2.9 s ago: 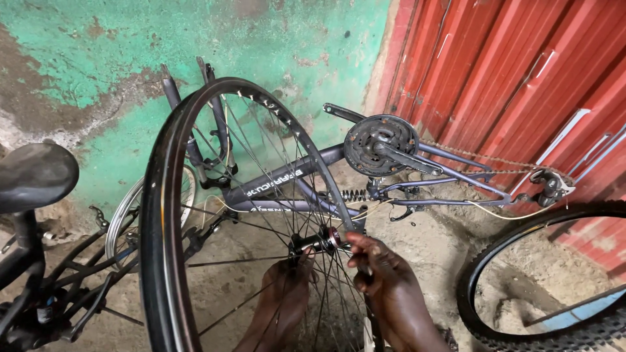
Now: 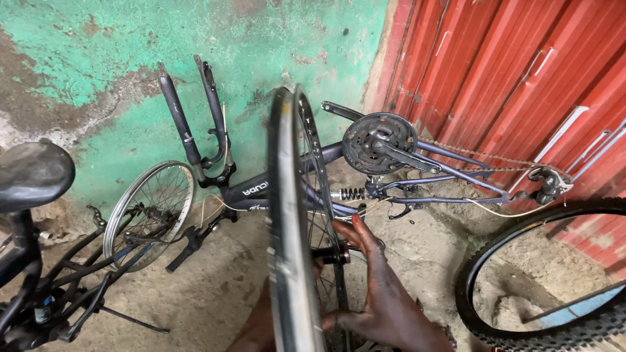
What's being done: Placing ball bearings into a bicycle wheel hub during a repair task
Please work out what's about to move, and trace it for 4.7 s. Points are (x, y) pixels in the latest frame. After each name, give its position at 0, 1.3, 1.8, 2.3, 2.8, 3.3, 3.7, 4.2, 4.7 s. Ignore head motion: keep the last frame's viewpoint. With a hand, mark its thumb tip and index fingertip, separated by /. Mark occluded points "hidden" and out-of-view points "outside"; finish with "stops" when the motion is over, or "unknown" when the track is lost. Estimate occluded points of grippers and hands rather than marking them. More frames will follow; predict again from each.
black spoked bicycle wheel: (318, 254) (384, 285) (387, 285) (357, 266) (320, 264) (312, 252) (312, 255) (315, 255) (317, 258)
right hand: (320, 326)/(360, 212) (394, 245)/(418, 210) (388, 240)/(399, 239) (371, 253)/(410, 214) (382, 247)/(374, 233) (352, 288)/(349, 252) (351, 285)/(343, 258) (353, 286)/(353, 242) (350, 291)/(352, 261)

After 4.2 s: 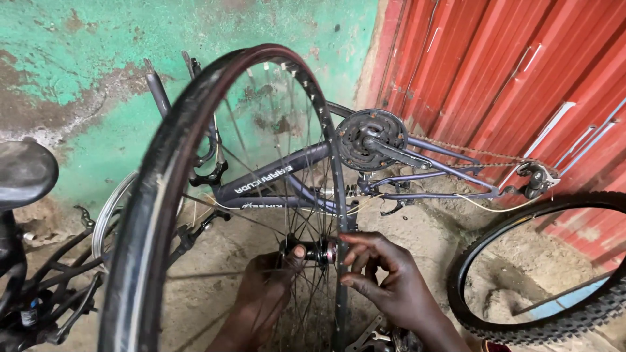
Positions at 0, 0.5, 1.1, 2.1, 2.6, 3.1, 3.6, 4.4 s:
left hand: (303, 248)/(307, 252) (308, 250)/(284, 278) (307, 253)/(307, 265) (294, 246)/(293, 285) (294, 243)/(298, 281) (297, 250)/(294, 288) (296, 251)/(301, 282) (301, 252)/(297, 293)
right hand: (342, 280)/(342, 237) (339, 285)/(341, 255) (332, 294)/(327, 258) (330, 292)/(322, 260) (337, 282)/(317, 253) (350, 269)/(326, 241) (350, 263)/(331, 242) (346, 263)/(328, 250)

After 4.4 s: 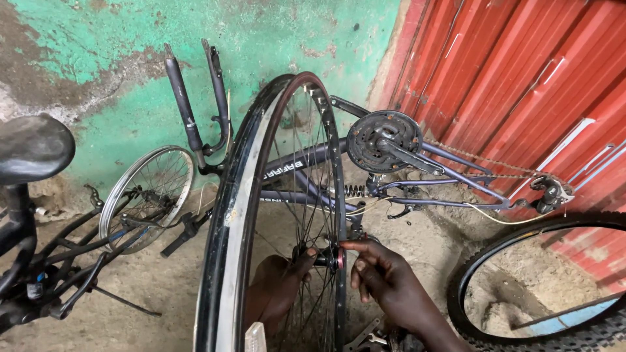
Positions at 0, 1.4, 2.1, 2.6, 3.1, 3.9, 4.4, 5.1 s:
black spoked bicycle wheel: (317, 257) (317, 241) (318, 243) (322, 243) (319, 237) (317, 233) (314, 227) (323, 224)
left hand: (313, 248)/(306, 288) (307, 237)/(302, 272) (309, 236)/(309, 266) (310, 235)/(309, 259) (306, 231)/(304, 259) (305, 228)/(307, 254) (300, 221)/(300, 248) (321, 236)/(328, 248)
right hand: (358, 262)/(340, 247) (359, 261)/(342, 237) (356, 268)/(342, 248) (348, 278)/(341, 253) (365, 267)/(355, 246) (379, 274)/(336, 233) (339, 272)/(374, 216) (336, 265)/(367, 241)

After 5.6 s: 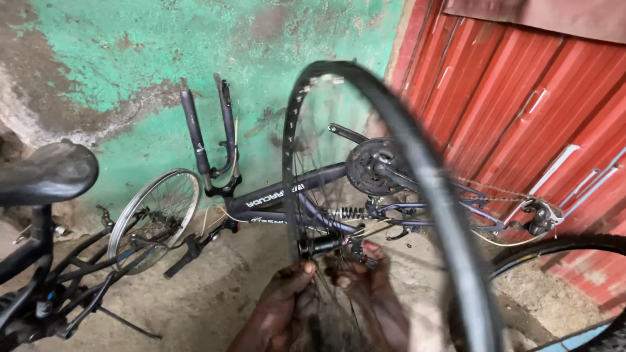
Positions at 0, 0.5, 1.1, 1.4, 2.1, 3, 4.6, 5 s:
black spoked bicycle wheel: (328, 244) (301, 239) (312, 248) (312, 251) (311, 251) (336, 254) hidden hidden
left hand: (314, 267)/(316, 274) (307, 257)/(297, 256) (317, 269)/(322, 260) (319, 270)/(322, 265) (316, 271)/(317, 264) (336, 275)/(334, 266) unknown
right hand: (356, 267)/(355, 252) (536, 246)/(547, 244) (331, 298)/(324, 255) (326, 298)/(318, 252) (340, 295)/(320, 262) (467, 319)/(450, 300) outside outside

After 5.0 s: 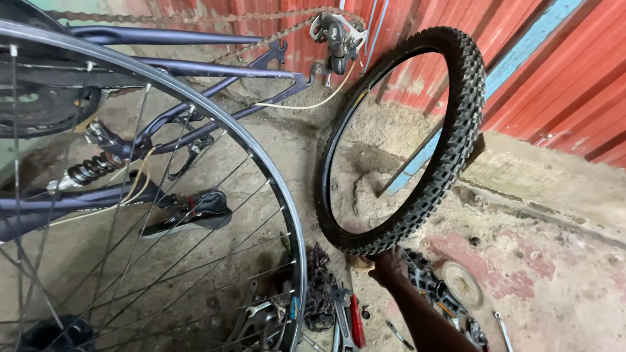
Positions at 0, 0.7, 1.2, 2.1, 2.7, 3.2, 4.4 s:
right hand: (368, 275)/(376, 260) (392, 327)/(364, 290) unknown

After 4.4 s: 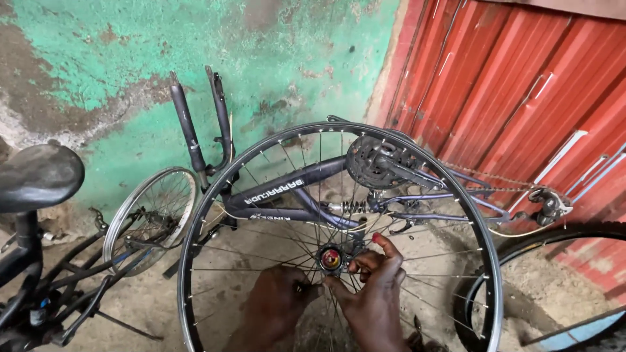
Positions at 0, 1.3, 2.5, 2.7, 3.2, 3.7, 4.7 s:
black spoked bicycle wheel: (331, 259) (308, 250) (310, 246) (310, 247) (314, 255) (331, 276) (323, 244)
left hand: (321, 288)/(307, 296) (314, 286)/(294, 294) (315, 284)/(289, 296) (315, 283)/(292, 296) (317, 295)/(287, 301) (322, 301)/(304, 300) (316, 270)/(307, 291)
right hand: (328, 279)/(374, 237) (324, 281)/(322, 253) (321, 282)/(318, 254) (313, 284)/(313, 251) (347, 279)/(361, 222) (349, 306)/(374, 257) (340, 286)/(364, 275)

